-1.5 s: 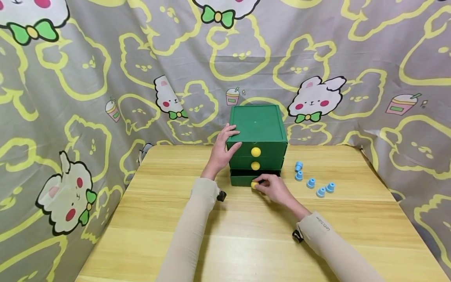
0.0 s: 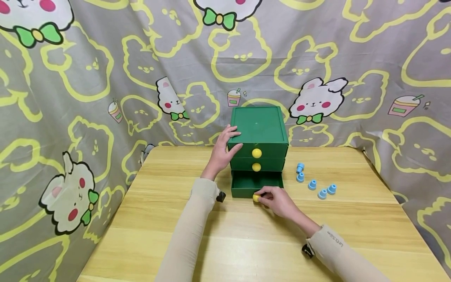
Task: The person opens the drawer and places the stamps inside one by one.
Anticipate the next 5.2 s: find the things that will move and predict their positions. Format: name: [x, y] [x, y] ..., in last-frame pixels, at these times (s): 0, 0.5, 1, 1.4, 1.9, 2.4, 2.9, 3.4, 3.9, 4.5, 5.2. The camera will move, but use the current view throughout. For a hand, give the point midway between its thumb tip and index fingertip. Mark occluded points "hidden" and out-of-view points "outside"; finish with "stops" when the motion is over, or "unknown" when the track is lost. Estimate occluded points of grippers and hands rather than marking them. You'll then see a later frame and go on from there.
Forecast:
small blue stamp: [300, 177] [300, 177] [300, 177] [300, 177] [300, 177] [300, 177] [298, 179] [296, 177] [293, 176] [278, 179] [264, 181]
right hand: [257, 199] [258, 203] [257, 205] [263, 201] [304, 168] [301, 174] [299, 179] [299, 176] [296, 176] [280, 178] [266, 182]

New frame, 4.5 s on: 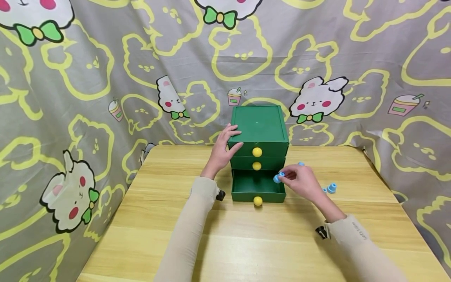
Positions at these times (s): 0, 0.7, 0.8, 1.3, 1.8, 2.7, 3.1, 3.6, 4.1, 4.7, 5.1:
small blue stamp: [278, 178] [266, 181] [266, 182] [265, 184] [261, 185] [256, 185] [252, 185] [249, 186] [250, 193] stops
right hand: [281, 177] [266, 181] [266, 182] [263, 183] [260, 186] [253, 185] [249, 186] [246, 187] [250, 185] [258, 202] [257, 206]

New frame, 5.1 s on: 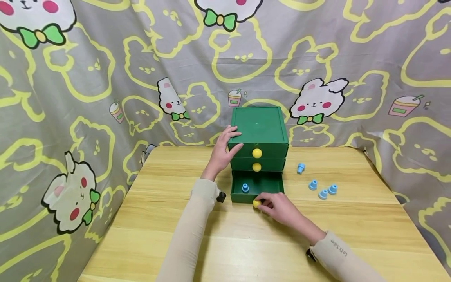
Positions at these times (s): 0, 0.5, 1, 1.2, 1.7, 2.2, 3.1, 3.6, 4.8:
right hand: [257, 207] [259, 220] [259, 221] [265, 205] [295, 160] [290, 168] [297, 168] [298, 162] [299, 168]

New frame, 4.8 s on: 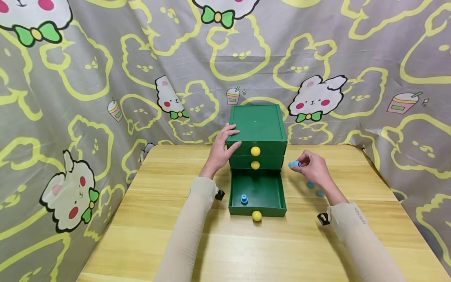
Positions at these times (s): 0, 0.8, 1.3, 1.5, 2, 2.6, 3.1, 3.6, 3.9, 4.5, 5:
small blue stamp: [295, 164] [289, 167] [289, 166] [289, 166] [289, 166] [290, 162] [288, 162] [270, 170] [259, 175] [246, 185] [243, 186]
right hand: [297, 166] [291, 169] [291, 168] [290, 168] [290, 168] [291, 164] [289, 164] [272, 172] [261, 178] [245, 186] [243, 188]

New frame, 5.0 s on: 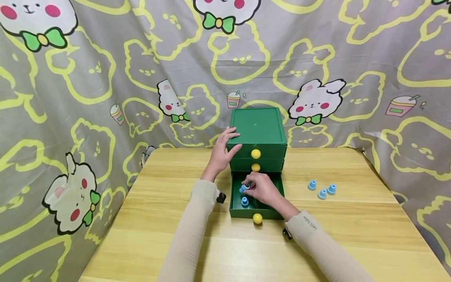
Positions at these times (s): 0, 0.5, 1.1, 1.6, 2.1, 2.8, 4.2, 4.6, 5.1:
right hand: [243, 190] [243, 189] [243, 189] [244, 190] [245, 191] [244, 192] [306, 174] [305, 181] [311, 183]

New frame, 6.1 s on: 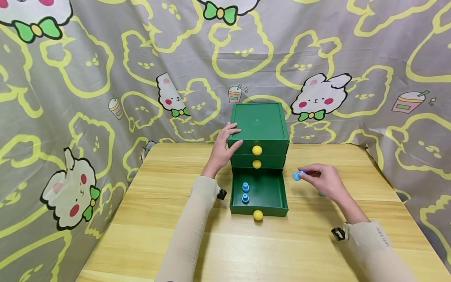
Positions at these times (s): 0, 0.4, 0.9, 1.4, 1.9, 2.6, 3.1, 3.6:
small blue stamp: [298, 175] [284, 176] [269, 178] [261, 182] [258, 184] stops
right hand: [300, 173] [287, 174] [272, 177] [261, 181] [258, 183] [257, 186] stops

